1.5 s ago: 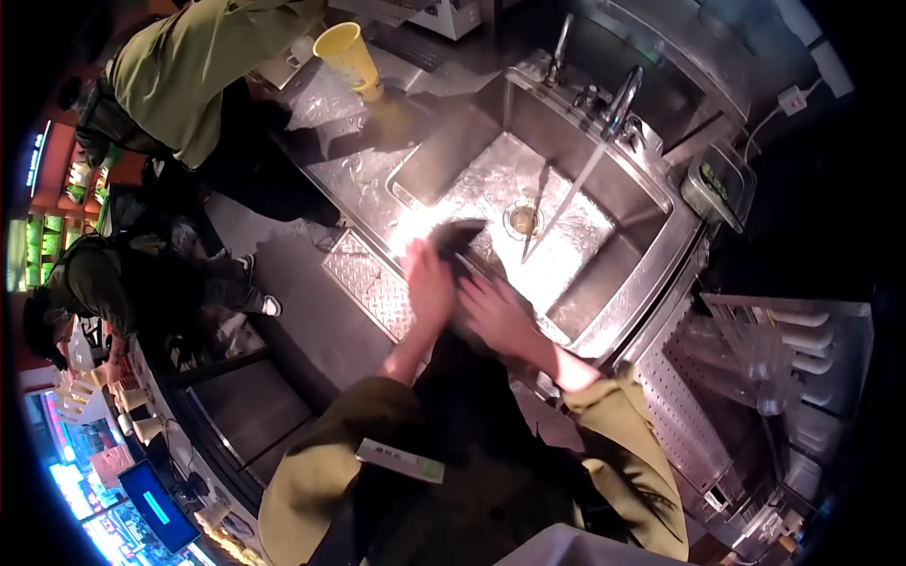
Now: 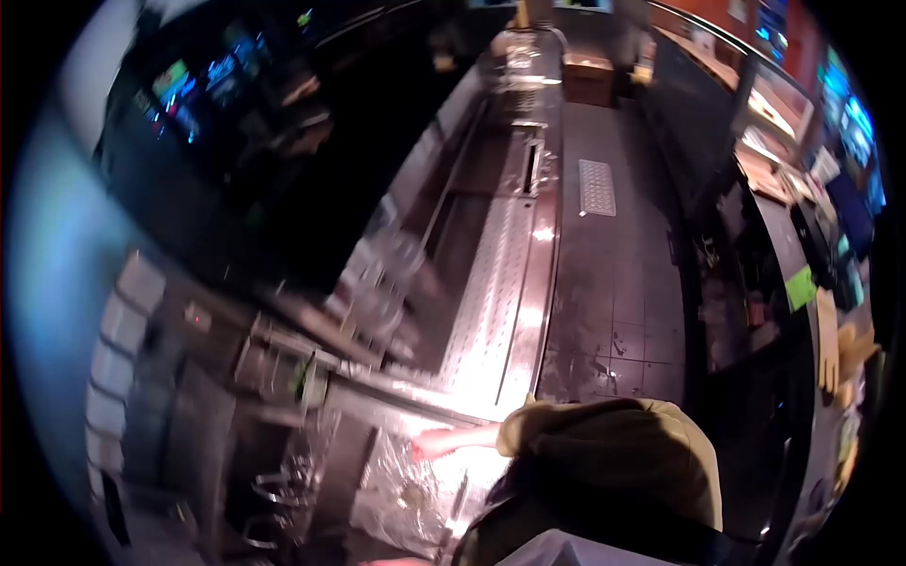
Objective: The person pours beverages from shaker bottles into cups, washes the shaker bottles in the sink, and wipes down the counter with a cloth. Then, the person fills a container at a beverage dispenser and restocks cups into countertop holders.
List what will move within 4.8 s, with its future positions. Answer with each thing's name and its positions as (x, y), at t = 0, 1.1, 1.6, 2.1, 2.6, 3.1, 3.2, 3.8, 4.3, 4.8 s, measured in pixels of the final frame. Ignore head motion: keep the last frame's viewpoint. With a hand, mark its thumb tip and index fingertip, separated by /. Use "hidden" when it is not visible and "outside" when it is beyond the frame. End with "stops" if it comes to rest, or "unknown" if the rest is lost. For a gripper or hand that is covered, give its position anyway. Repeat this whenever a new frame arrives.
clear plastic shaker cup: hidden hidden hidden hidden hidden (466, 133) (466, 133) (476, 156) (515, 126) (527, 54)
clear domed shaker lid: hidden hidden hidden hidden hidden hidden hidden (463, 256) (501, 145) hidden
left hand: (349, 532)/(340, 537) (571, 254)/(545, 249) (483, 290)/(480, 294) (590, 166)/(586, 162) (620, 134)/(616, 131) (545, 148)/(536, 155) (554, 180)/(547, 189) (485, 268)/(462, 266) (527, 134)/(515, 156) (519, 51)/(496, 51)
right hand: (417, 460)/(406, 448) (569, 218)/(565, 220) (430, 219)/(418, 207) (670, 209)/(672, 211) (635, 155)/(636, 158) (494, 132)/(467, 130) (464, 164)/(434, 159) (458, 165)/(445, 178) (524, 128)/(500, 143) (539, 37)/(533, 29)

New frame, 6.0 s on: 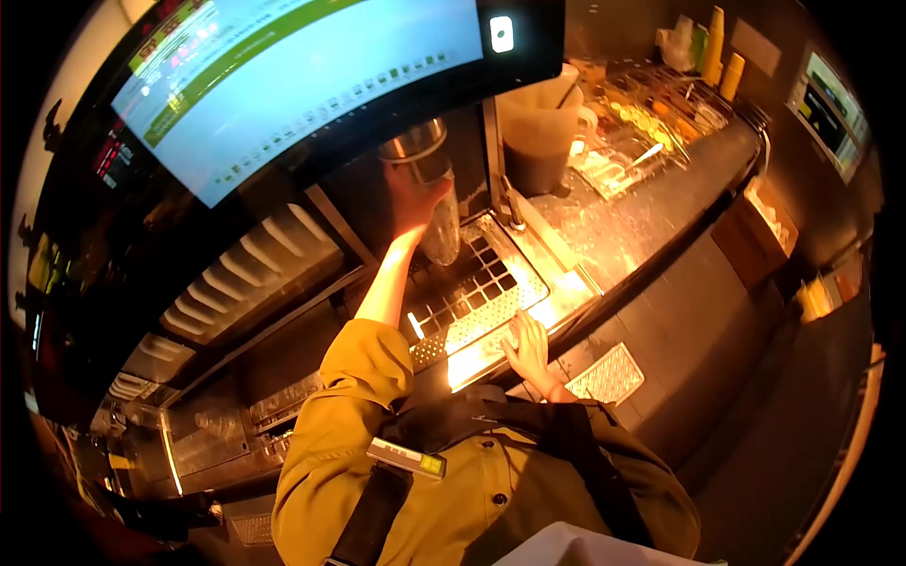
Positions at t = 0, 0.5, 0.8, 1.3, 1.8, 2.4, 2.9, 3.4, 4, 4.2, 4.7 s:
left hand: (450, 182)/(394, 149) (462, 208)/(398, 190) (462, 208)/(400, 190) (458, 208)/(396, 194) (473, 270)/(470, 266) (742, 321)/(741, 318) (780, 192)/(778, 193) (752, 107)/(750, 104) (732, 92)/(723, 86) (729, 94)/(721, 87) (731, 84)/(724, 77)
right hand: (506, 340)/(518, 318) (507, 339)/(519, 318) (505, 339)/(518, 317) (505, 338)/(518, 317) (527, 330)/(535, 314) (766, 338)/(767, 337) (783, 203)/(784, 203) (772, 134)/(772, 133) stops

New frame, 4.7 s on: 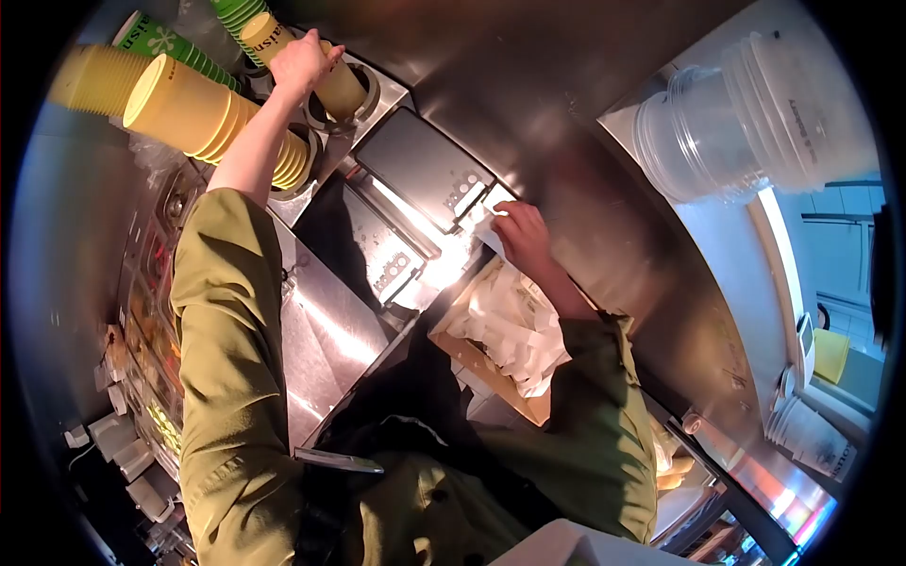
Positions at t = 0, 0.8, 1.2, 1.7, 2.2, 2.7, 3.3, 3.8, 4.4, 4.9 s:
clear plastic shaker cup: (171, 517) (171, 517) (171, 517) (171, 517) (171, 517) (171, 517) (175, 531) (186, 553) stops
yellow paper cup: (337, 85) (330, 80) (224, 193) (186, 518) outside outside outside outside (184, 561) (184, 561)
white and green order label: (491, 215) (512, 290) (404, 304) (191, 533) outside outside hidden hidden hidden hidden
left hand: (344, 50)/(317, 40) (345, 39)/(325, 25) (202, 282)/(193, 260) (210, 525)/(209, 516) outside outside outside (194, 564)/outside (189, 556)/(190, 560) (180, 555)/(175, 557)
right hand: (500, 226)/(500, 223) (538, 297)/(551, 287) (414, 273)/(437, 233) (188, 537)/(167, 515) outside outside (176, 540)/(163, 536) (186, 563)/(175, 557) (187, 554)/(177, 549) (186, 523)/(181, 522)

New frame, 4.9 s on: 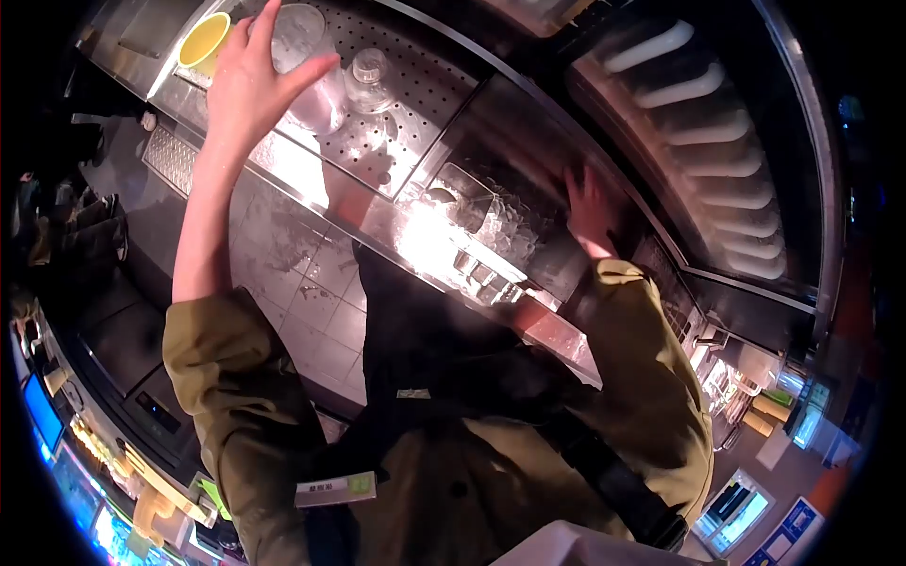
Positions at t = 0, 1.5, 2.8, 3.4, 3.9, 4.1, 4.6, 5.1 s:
clear plastic shaker cup: (307, 71) (307, 71) (307, 71) (307, 71) (306, 103) (309, 101) (669, 309) (745, 361)
metal ice scoop: (460, 205) (468, 190) outside (456, 185) (477, 219) (469, 207) hidden hidden
left hand: (326, 57)/outside (327, 59)/outside outside (313, 40)/outside (297, 71)/(220, 39) (305, 71)/(229, 61) (703, 368)/(741, 305) (762, 383)/(787, 356)
right hand: (559, 209)/(555, 178) (500, 162)/(500, 168) outside (514, 197)/(510, 192) (512, 238)/(499, 235) (511, 211)/(507, 212) (693, 435)/(693, 424) (784, 469)/(794, 479)

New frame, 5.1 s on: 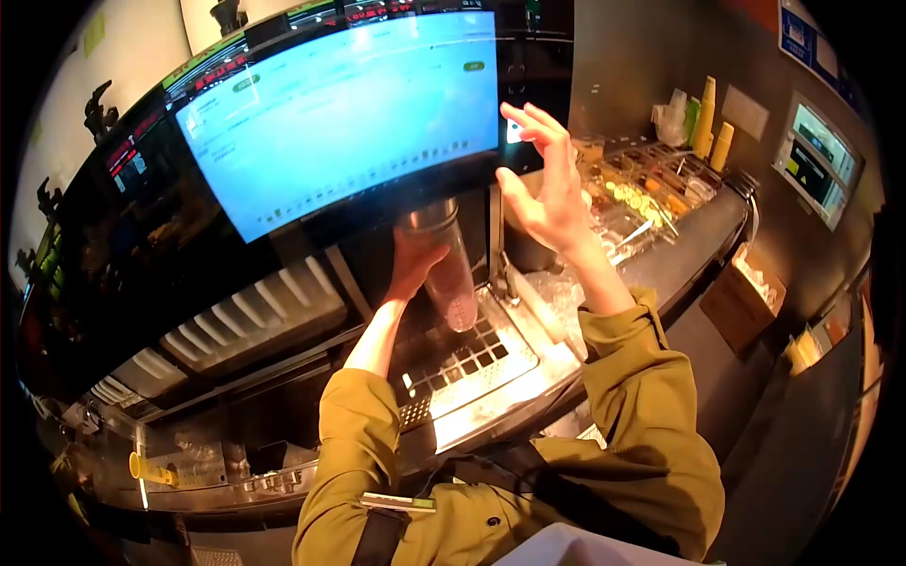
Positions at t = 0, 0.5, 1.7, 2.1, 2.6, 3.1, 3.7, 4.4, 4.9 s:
clear plastic shaker cup: (446, 269) (434, 262) (442, 288) (443, 287) (446, 285) (446, 285) hidden hidden hidden
left hand: (443, 250)/(411, 212) (448, 244)/(417, 204) (461, 283)/(408, 261) (463, 281)/(408, 261) (453, 302)/(418, 292) (733, 381)/(730, 380) (770, 235)/(771, 230) (752, 186)/(751, 186) (754, 194)/(752, 194)
right hand: (503, 174)/(519, 123) (556, 216)/(572, 190) (588, 498)/(594, 497) (588, 510)/(593, 512) (608, 497)/(612, 499) (715, 428)/(712, 431) (774, 253)/(774, 254) (753, 193)/(753, 191) (751, 195)/(752, 194)

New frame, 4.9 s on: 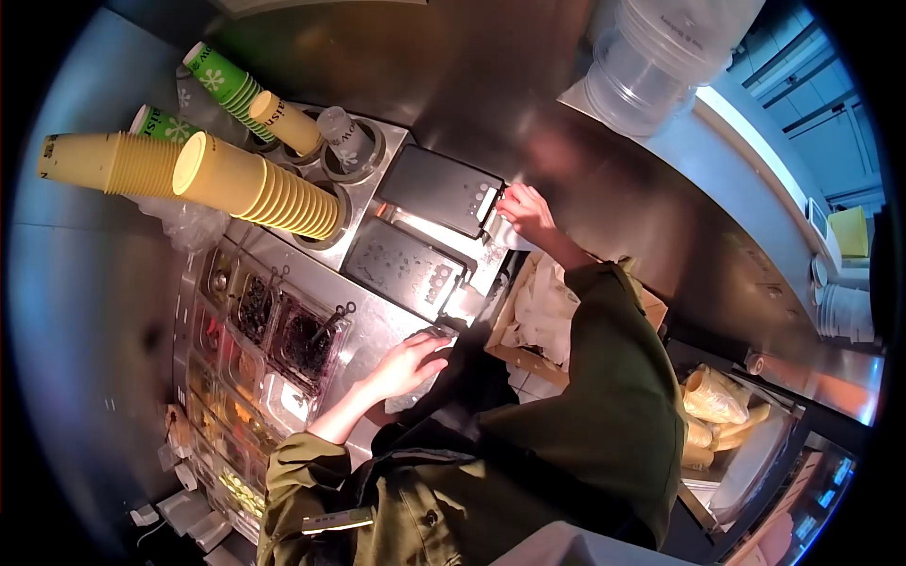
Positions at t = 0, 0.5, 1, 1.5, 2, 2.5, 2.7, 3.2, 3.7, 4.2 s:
white and green order label: (507, 219) (526, 232) (426, 541) outside (505, 449) (520, 469) (530, 465) (533, 458) (530, 449) (528, 446)
white label backing strip: (529, 254) (529, 254) (543, 262) (528, 231) (507, 236) stops
plastic-wrapped sleeve of yellow cups: (716, 395) (716, 395) (716, 395) (716, 395) (716, 395) (716, 395) (716, 395) (716, 399) (716, 447) (697, 454)
left hand: (444, 365)/(448, 341) (471, 347)/(476, 323) (542, 310)/(551, 297) (656, 392)/(654, 382) (603, 434)/(600, 423) (577, 451)/(578, 431) stops
right hand: (502, 212)/(502, 207) (555, 213)/(557, 210) (439, 542)/(451, 518) outside (639, 471)/(645, 467) (666, 443)/(669, 443) (680, 433)/(685, 433) (709, 384)/(714, 407) (715, 466)/(714, 464) (697, 454)/(694, 467)

